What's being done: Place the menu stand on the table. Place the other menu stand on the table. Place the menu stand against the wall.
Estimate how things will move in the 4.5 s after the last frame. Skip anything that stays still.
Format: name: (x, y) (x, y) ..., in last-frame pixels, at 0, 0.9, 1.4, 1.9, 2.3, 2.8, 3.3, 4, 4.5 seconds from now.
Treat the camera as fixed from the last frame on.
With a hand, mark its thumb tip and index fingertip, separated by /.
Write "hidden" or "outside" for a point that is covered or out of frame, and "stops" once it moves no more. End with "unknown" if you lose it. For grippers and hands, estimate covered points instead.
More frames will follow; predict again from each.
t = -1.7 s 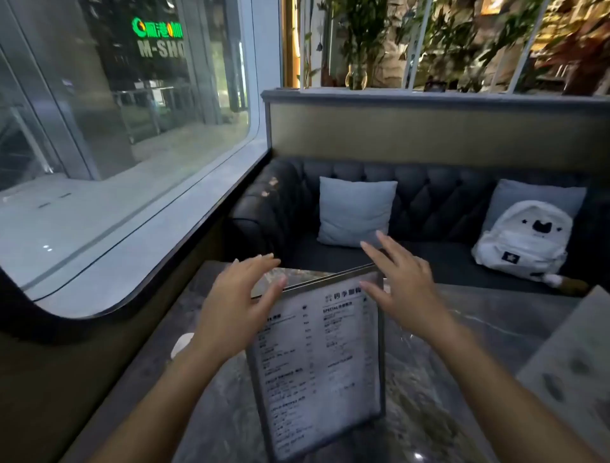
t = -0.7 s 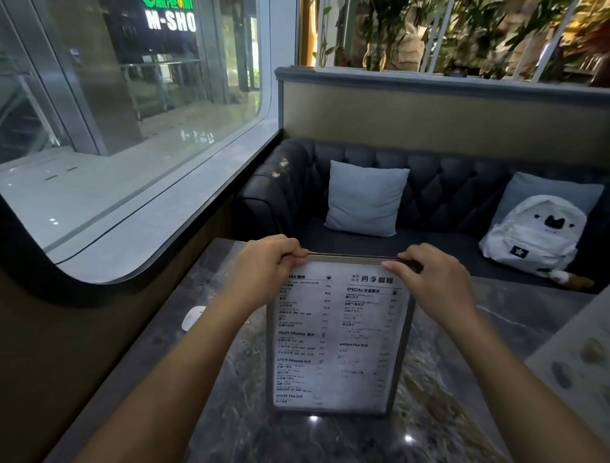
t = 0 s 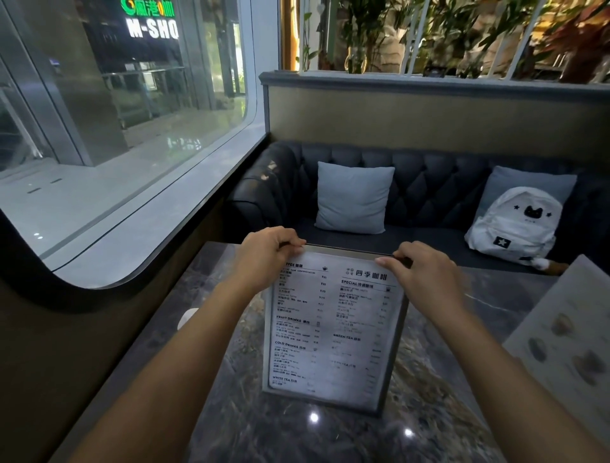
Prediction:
gray-framed text menu stand: (333, 330) (341, 319) (341, 319) (341, 319) (341, 319) (341, 319) (341, 319) (341, 319) (332, 326)
clear acrylic picture menu stand: (567, 348) (567, 348) (595, 405) (581, 395) (559, 397) (565, 392) stops
left hand: (300, 246)/(303, 250) (476, 259)/(464, 240) outside outside outside outside (450, 236)/(430, 217) (287, 259)/(263, 234) (268, 323)/(273, 313)
right hand: (376, 257)/(396, 268) (540, 278)/(558, 251) outside outside outside outside (494, 255)/(504, 227) (398, 273)/(424, 250) (387, 324)/(386, 316)

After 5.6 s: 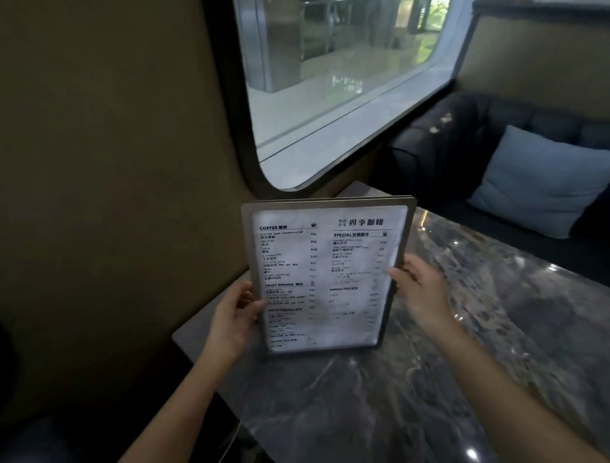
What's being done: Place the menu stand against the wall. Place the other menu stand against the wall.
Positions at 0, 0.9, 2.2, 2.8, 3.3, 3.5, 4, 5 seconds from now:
gray-framed text menu stand: (326, 277) (230, 302) (203, 271) (191, 264) (172, 272) stops
left hand: (262, 301)/(262, 294) (194, 365)/(188, 359) (193, 365)/(186, 367) (190, 356)/(176, 367) (280, 318)/(263, 300) (346, 294)/(328, 272) outside/(587, 294) outside
right hand: (387, 266)/(384, 263) (290, 256)/(289, 247) (277, 285)/(279, 282) (272, 280)/(283, 279) (311, 289)/(323, 263) (371, 272)/(385, 243) outside outside

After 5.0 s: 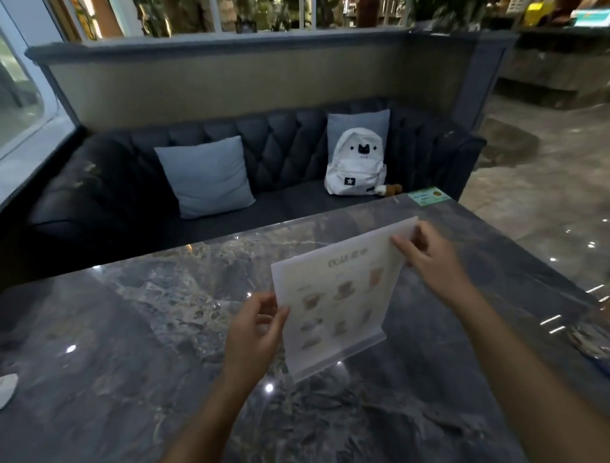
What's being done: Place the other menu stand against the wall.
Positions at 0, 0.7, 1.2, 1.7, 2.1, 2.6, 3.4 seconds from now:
clear acrylic picture menu stand: (341, 299) (254, 292) (8, 350) outside outside outside outside
left hand: (286, 308)/(284, 301) (197, 328)/(204, 328) outside outside outside outside outside
right hand: (392, 233)/(399, 242) (303, 228)/(306, 226) (97, 255)/(90, 258) outside outside outside outside

